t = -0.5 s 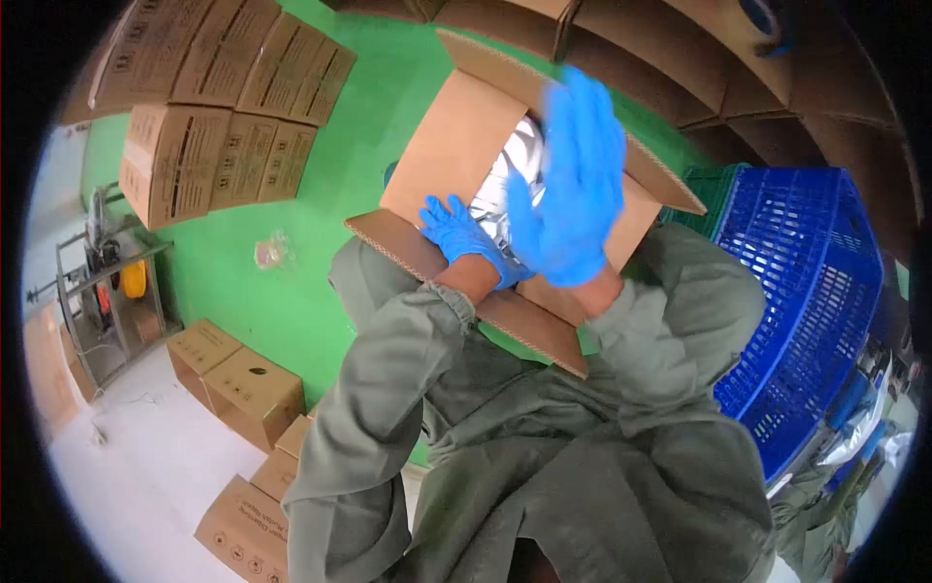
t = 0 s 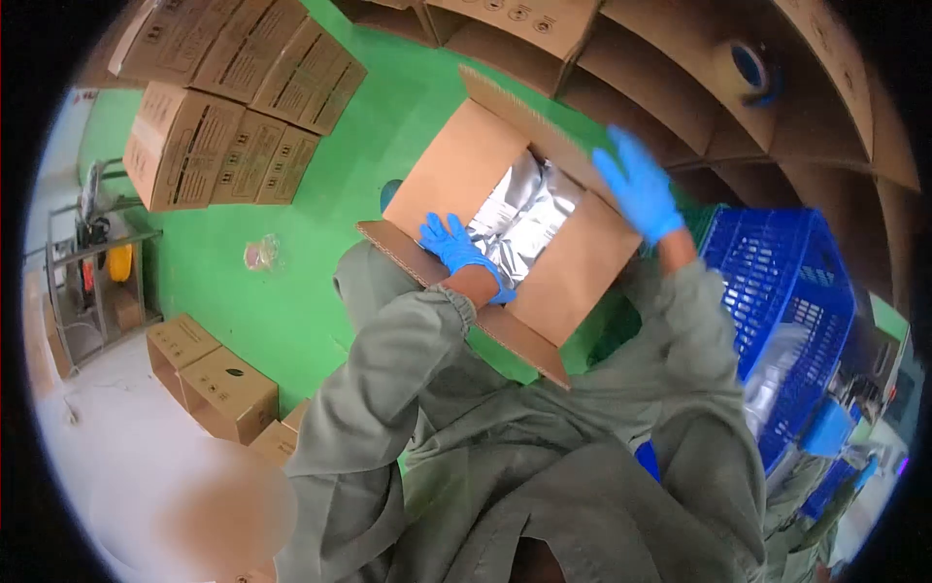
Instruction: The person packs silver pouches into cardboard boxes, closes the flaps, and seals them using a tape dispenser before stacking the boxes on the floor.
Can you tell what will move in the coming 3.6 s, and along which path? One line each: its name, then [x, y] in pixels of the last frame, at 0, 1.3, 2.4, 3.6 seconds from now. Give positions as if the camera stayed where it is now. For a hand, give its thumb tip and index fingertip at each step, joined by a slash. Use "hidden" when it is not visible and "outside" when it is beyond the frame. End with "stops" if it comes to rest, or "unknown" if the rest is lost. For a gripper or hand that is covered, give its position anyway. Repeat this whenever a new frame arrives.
brown cardboard box with printed round icons: [505, 224] [490, 216] [497, 179] [470, 197]
blue tape dispenser with tape roll: [748, 71] [748, 71] [748, 71] [533, 215]
left hand: [506, 297]/[458, 230] [511, 258]/[501, 210] [485, 200]/[485, 163] [477, 180]/[473, 152]
right hand: [588, 172]/[601, 135] [437, 115]/[450, 101] [652, 33]/[662, 37] [524, 237]/[538, 179]

